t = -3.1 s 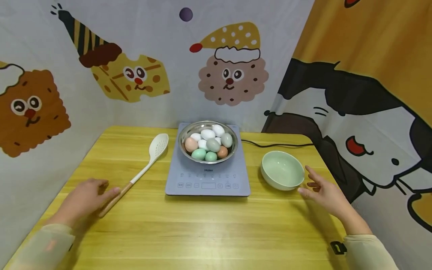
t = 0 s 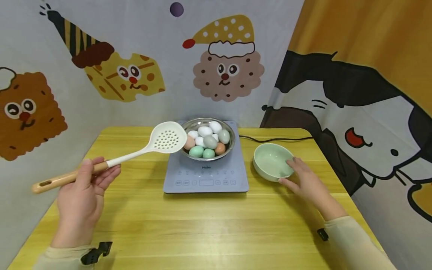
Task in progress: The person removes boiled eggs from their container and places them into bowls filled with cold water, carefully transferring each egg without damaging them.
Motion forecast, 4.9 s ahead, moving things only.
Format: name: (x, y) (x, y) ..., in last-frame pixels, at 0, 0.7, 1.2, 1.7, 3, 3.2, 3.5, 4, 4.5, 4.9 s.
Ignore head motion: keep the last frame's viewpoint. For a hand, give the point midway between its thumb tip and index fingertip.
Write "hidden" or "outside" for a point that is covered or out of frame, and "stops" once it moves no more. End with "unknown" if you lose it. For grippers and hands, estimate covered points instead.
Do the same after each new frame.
white slotted spoon with wooden handle: (125, 158) (141, 145) (152, 138) (156, 136) (183, 140) (184, 139) (187, 141) (179, 141) (171, 147) (170, 145)
grey-green egg: (211, 142) (211, 142) (211, 142) (211, 142) (211, 142) (212, 143) (217, 150) (215, 150) (214, 147) (216, 145)
left hand: (97, 158) (118, 140) (135, 128) (144, 125) (176, 144) (178, 142) (181, 145) (170, 137) (157, 139) (156, 138)
right hand: (285, 172) (281, 184) (281, 179) stops

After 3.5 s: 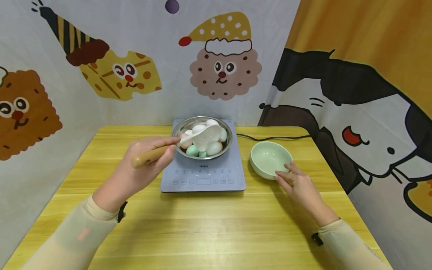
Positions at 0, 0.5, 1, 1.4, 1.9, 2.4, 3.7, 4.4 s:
white slotted spoon with wooden handle: (183, 140) (175, 140) (167, 146) (166, 144) (195, 138) (231, 149) (240, 152) (248, 152)
grey-green egg: (214, 149) (212, 149) (211, 146) (213, 144) (239, 140) (269, 156) (272, 161) (275, 167)
left hand: (177, 144) (166, 136) (153, 139) (151, 137) (180, 131) (221, 141) (232, 144) (245, 147)

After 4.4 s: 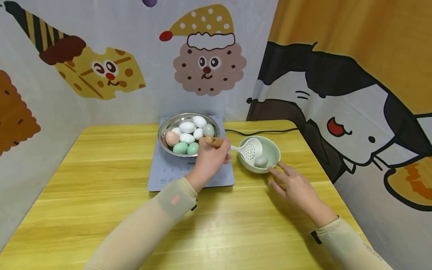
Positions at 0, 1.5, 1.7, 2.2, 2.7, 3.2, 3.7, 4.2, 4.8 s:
white slotted spoon with wooden handle: (234, 148) (143, 121) (149, 123) (148, 124) (144, 126) (145, 127) (149, 130) (153, 133) (157, 137)
grey-green egg: (261, 161) (239, 156) stops
white egg: (187, 127) (187, 127) (187, 127) (187, 127) (192, 129) (193, 129) (194, 133) (199, 144) (202, 143)
left hand: (230, 143) (138, 132) (143, 134) (143, 125) (133, 118) (134, 121) (144, 126) (145, 127) (146, 130)

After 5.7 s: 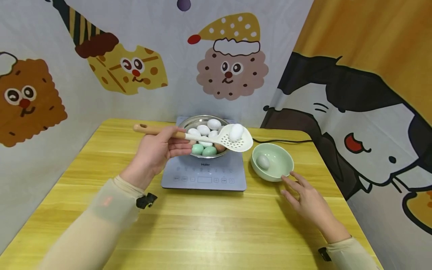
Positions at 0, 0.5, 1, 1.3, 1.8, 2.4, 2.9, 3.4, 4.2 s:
white slotted spoon with wooden handle: (196, 138) (233, 151) (246, 155) (254, 155) (239, 149) (194, 139) (180, 137) (163, 132) (196, 122)
white egg: (236, 133) (274, 161) (275, 165) (270, 167) stops
left hand: (183, 130) (226, 144) (240, 149) (253, 157) (231, 156) (183, 143) (168, 141) (152, 135) (191, 129)
right hand: (284, 185) (284, 185) (284, 186) (284, 186) (284, 185) (287, 168) stops

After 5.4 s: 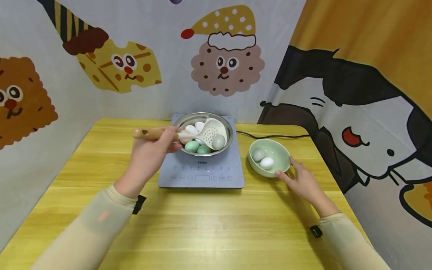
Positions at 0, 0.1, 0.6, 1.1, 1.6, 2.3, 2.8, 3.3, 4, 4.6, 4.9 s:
white slotted spoon with wooden handle: (185, 136) (182, 137) (172, 140) (186, 136) (227, 141) (243, 145) (253, 156) (254, 152) (173, 119) (190, 123) (192, 124)
grey-green egg: (219, 142) (219, 142) (210, 141) (226, 137) (260, 150) (268, 162) stops
left hand: (178, 129) (172, 129) (158, 132) (172, 129) (217, 133) (241, 142) (252, 165) (248, 162) (168, 133) (185, 140) (188, 140)

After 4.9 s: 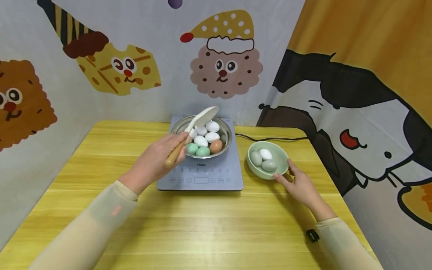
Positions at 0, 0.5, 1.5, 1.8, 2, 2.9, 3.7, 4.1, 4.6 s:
white slotted spoon with wooden handle: (191, 126) (194, 132) (194, 127) (197, 128) (197, 132) (178, 141) (216, 140) (233, 150) (238, 147)
white egg: (213, 127) (221, 129) (221, 131) (223, 134) (222, 139) (218, 141) (252, 144) (262, 162) (266, 168)
left hand: (187, 142) (187, 144) (190, 133) (194, 133) (194, 136) (164, 136) (202, 135) (225, 145) (233, 144)

